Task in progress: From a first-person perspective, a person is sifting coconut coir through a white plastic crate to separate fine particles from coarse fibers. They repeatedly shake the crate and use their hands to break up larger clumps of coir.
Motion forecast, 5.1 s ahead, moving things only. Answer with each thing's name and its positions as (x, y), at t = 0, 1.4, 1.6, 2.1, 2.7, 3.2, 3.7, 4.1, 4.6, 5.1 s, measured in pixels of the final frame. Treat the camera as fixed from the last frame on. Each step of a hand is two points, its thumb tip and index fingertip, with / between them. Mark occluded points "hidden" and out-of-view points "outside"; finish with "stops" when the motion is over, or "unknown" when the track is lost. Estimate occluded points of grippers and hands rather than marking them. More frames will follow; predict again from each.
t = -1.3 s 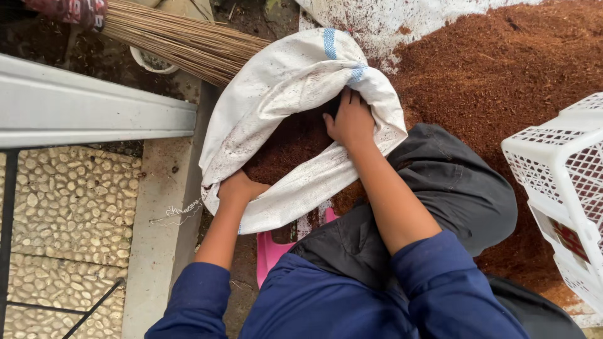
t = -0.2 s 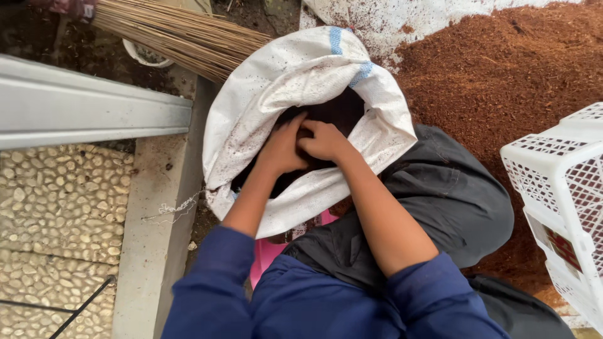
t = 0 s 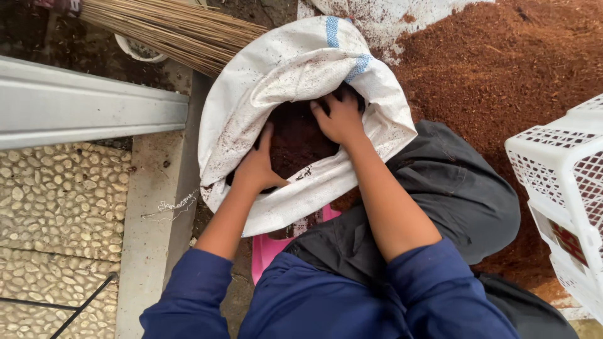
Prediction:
clump of brown coconut coir: hidden hidden hidden hidden hidden (292, 136) (292, 139) (280, 137) outside outside
left hand: (292, 187)/(270, 128) (310, 154)/(308, 147) (302, 154)/(304, 141) (307, 143)/(298, 124) (290, 128)/(286, 130) (283, 135)/(279, 126) (311, 179)/(275, 117) (303, 161)/(272, 125) (522, 158)/(556, 107) outside
right hand: (313, 107)/(321, 96) (328, 115)/(352, 117) (324, 113)/(357, 119) (321, 121)/(347, 120) (303, 150)/(338, 131) (275, 175)/(292, 141) (274, 146)/(293, 114) (280, 171)/(278, 115) outside outside

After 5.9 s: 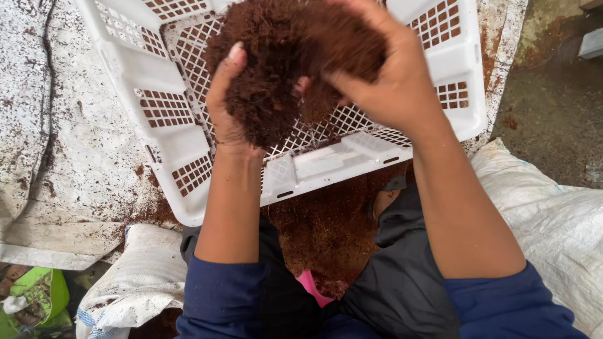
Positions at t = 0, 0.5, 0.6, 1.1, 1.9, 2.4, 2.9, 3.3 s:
clump of brown coconut coir: (283, 61) (237, 82) (235, 82) (233, 82) (244, 91) (241, 78) (225, 84) (234, 88)
left hand: (247, 58)/(264, 45) (220, 66)/(232, 55) (219, 65)/(228, 58) (216, 64)/(230, 54) (249, 66)/(263, 66) (240, 72)/(257, 74) (236, 61)/(254, 67) (251, 66)/(261, 76)
right hand: (322, 73)/(323, 11) (350, 64)/(366, 10) (352, 50)/(367, 13) (372, 55)/outside (351, 44)/(371, 25) (360, 29)/(395, 24) (379, 42)/(380, 43) (369, 55)/(399, 29)

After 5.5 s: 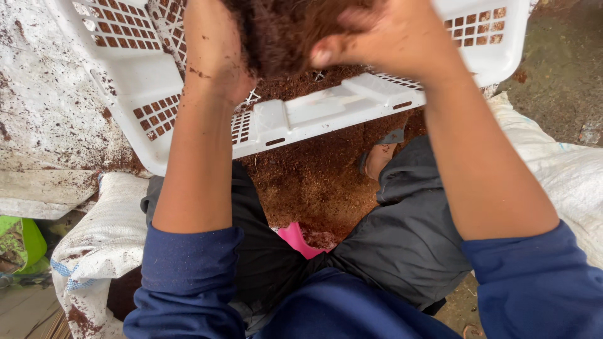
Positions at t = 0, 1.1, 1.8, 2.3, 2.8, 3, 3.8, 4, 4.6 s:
white woven sack with blue stripe: (104, 259) (104, 259) (104, 259) (104, 259) (104, 259) (104, 259) outside outside outside
clump of brown coconut coir: (283, 33) outside outside hidden hidden hidden hidden hidden hidden
left hand: outside outside (238, 0)/outside (227, 66)/(190, 15) (158, 315)/(159, 305) (145, 331)/(158, 323) outside outside outside

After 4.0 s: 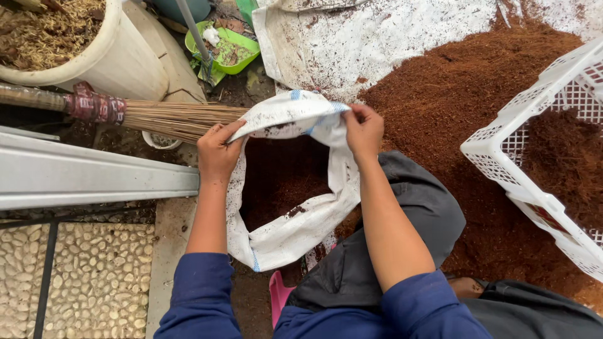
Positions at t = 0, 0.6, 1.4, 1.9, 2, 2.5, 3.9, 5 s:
white woven sack with blue stripe: (290, 179) (299, 177) (283, 166) (286, 161) stops
left hand: (249, 135)/(245, 127) (238, 113)/(238, 123) (232, 130)/(230, 118) (259, 125)/(249, 118) (262, 120)/(255, 114) (283, 148)/(278, 144) (291, 144)/(281, 143) (283, 158)/(287, 178)
right hand: (344, 119)/(344, 115) (313, 141)/(334, 106) (279, 142)/(279, 133) (297, 116)/(299, 119) (297, 116)/(300, 117) (281, 164)/(288, 141) (288, 141)/(296, 141) (268, 188)/(285, 175)

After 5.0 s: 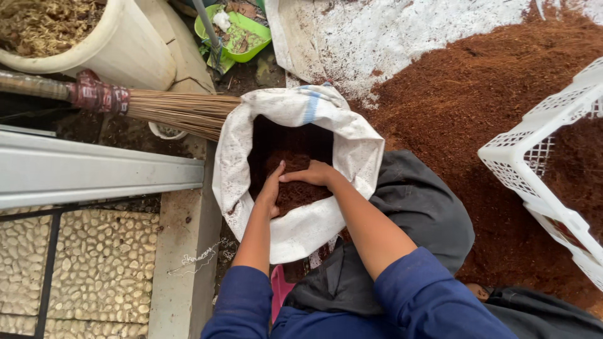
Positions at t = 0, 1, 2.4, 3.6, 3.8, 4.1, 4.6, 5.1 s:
clump of brown coconut coir: (297, 181) outside outside outside outside outside outside outside
left hand: (287, 154)/(291, 173) outside outside outside outside outside outside outside
right hand: (271, 184)/(290, 169) outside outside outside outside outside outside outside

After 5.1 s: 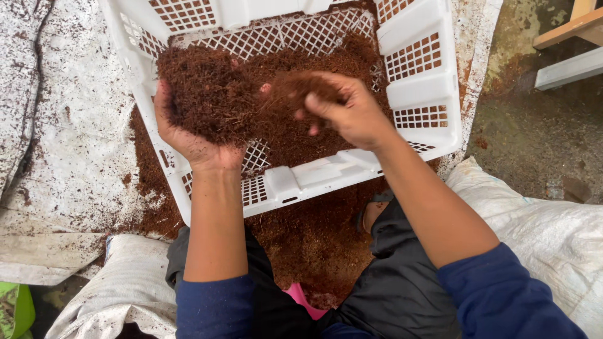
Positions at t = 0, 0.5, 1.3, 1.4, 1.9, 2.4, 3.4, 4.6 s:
clump of brown coconut coir: (209, 94) (225, 99) (269, 99) (273, 94) (252, 85) (254, 90) (272, 104) (288, 115)
left hand: (158, 86)/(192, 65) (200, 77)/(217, 67) (261, 81)/(253, 74) (272, 87)/(261, 76) (258, 83)/(241, 67) (232, 78)/(224, 98) (280, 91)/(276, 98) (287, 102)/(279, 126)
right hand: (307, 109)/(297, 91) (332, 90)/(337, 98) (293, 152)/(297, 70) (283, 144)/(289, 76) (317, 97)/(317, 77) (347, 88)/(331, 69) (274, 158)/(275, 92) (283, 136)/(281, 114)

